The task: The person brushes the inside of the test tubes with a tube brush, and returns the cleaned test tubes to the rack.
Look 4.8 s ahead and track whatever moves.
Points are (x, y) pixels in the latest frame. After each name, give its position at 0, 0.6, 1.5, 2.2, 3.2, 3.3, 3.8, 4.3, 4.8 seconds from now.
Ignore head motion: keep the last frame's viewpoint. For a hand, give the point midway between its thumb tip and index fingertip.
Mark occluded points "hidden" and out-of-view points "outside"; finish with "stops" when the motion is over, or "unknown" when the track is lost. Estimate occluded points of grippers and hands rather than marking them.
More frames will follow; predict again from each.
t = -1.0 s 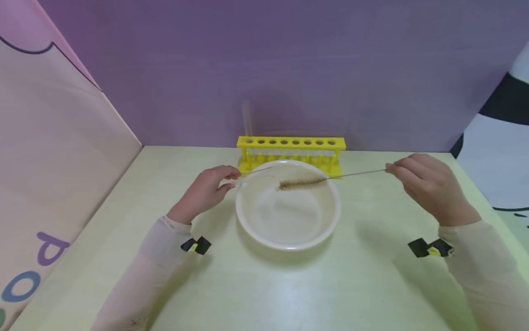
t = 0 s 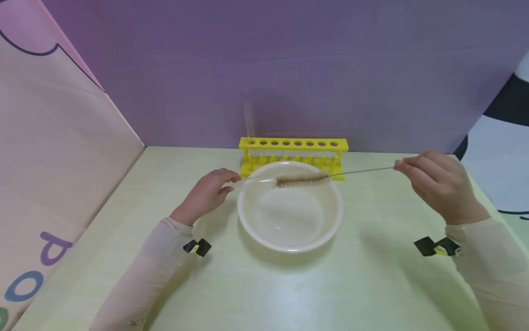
clear glass test tube: (249, 183) (249, 183) (252, 182) (254, 186) (259, 188) stops
wire tube brush with tan bristles: (334, 175) (334, 173) (336, 174) (333, 178) (324, 183) (323, 183) (319, 185) stops
left hand: (238, 184) (241, 185) (243, 183) (247, 185) (249, 189) stops
right hand: (400, 166) (400, 164) (401, 169) (400, 173) (379, 181) (377, 183) (376, 192) stops

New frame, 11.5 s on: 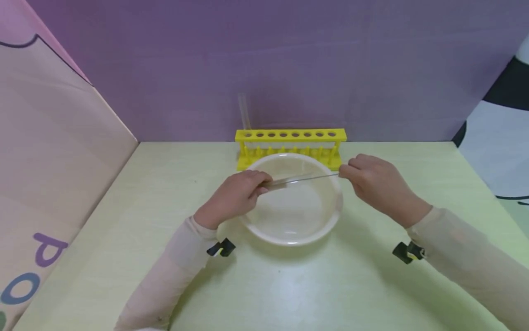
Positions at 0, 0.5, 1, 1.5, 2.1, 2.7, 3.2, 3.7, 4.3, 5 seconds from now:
clear glass test tube: (269, 185) (266, 187) (263, 185) (261, 186) (260, 185) (258, 188) (255, 189) (251, 189) (246, 188) (241, 186)
wire tube brush with tan bristles: (286, 183) (288, 183) (291, 180) (295, 179) (302, 179) (306, 181) (311, 181) (316, 181) (322, 179) (333, 175)
left hand: (271, 187) (269, 189) (263, 189) (257, 190) (255, 190) (249, 193) (244, 193) (239, 193) (236, 192) (228, 193)
right hand: (347, 176) (349, 176) (354, 175) (358, 175) (367, 174) (375, 174) (376, 173) (379, 173) (387, 172) (399, 172)

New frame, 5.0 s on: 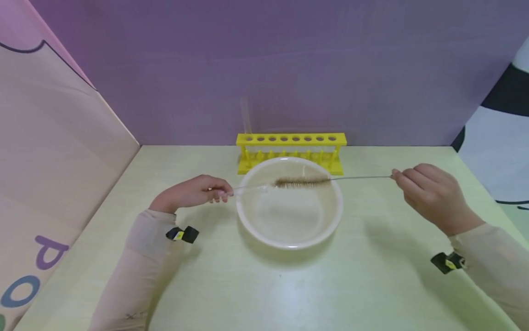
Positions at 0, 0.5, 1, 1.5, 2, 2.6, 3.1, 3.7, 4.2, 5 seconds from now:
clear glass test tube: (242, 189) (242, 190) (244, 190) (245, 190) (247, 191) (249, 192) (251, 194) (256, 192) (259, 191) (262, 189)
wire tube brush with tan bristles: (333, 178) (333, 180) (331, 182) (330, 183) (331, 182) (329, 184) (324, 182) (321, 183) (321, 185) (317, 187)
left hand: (229, 196) (231, 194) (232, 196) (234, 196) (237, 197) (240, 197) (241, 197) (246, 194) (249, 193) (252, 191)
right hand: (398, 175) (401, 176) (399, 176) (397, 176) (395, 177) (392, 179) (388, 176) (381, 179) (382, 188) (379, 194)

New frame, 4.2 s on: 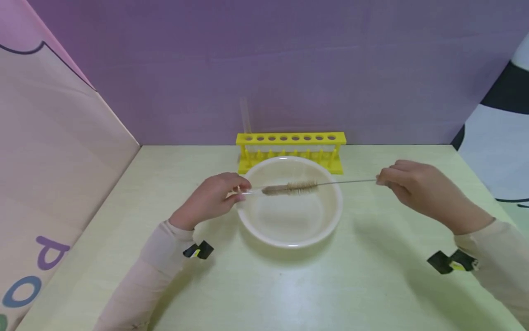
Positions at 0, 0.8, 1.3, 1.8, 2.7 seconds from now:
clear glass test tube: (259, 191) (262, 189) (263, 189) (268, 189) (274, 190)
wire tube brush with tan bristles: (320, 185) (316, 187) (313, 189) (310, 189) (302, 190)
left hand: (249, 193) (252, 191) (253, 191) (257, 192) (268, 194)
right hand: (382, 188) (379, 194) (376, 198) (371, 197) (361, 195)

